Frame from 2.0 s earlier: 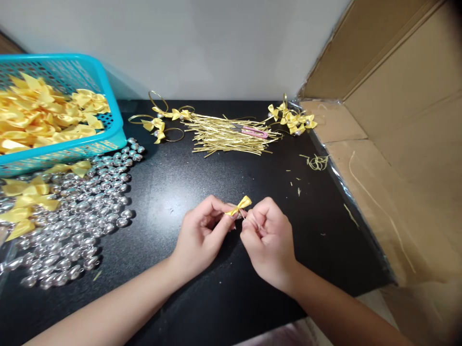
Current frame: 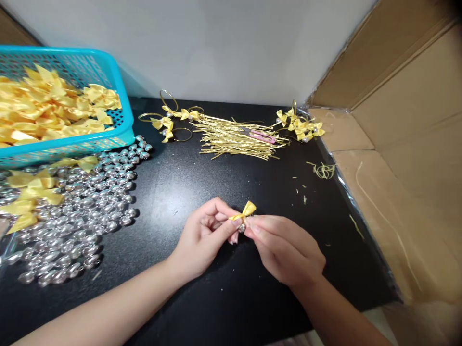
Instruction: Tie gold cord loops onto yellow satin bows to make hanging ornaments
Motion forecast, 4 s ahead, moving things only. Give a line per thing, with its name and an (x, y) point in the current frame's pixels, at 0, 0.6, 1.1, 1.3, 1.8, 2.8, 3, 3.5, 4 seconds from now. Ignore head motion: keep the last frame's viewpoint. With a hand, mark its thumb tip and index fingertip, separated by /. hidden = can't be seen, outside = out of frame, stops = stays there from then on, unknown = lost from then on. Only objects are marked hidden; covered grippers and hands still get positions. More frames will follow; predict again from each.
right hand: (253, 234)/(246, 234) (251, 234)/(250, 240) (256, 229)/(249, 233) (257, 232)/(249, 238) (257, 213)/(261, 216) (258, 221)/(255, 220) (258, 221)/(255, 218) (260, 223)/(250, 219) (254, 230)/(245, 222)

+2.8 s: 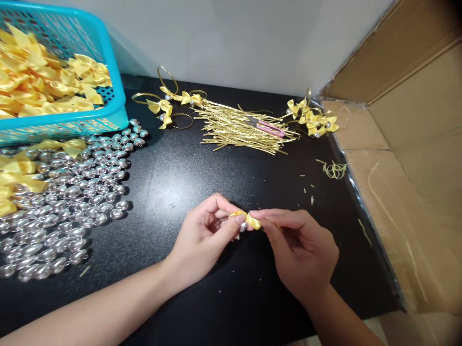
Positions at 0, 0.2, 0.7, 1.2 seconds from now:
right hand: (264, 223)/(261, 223) (264, 223)/(261, 221) (266, 226)/(256, 223) (259, 233)/(252, 227)

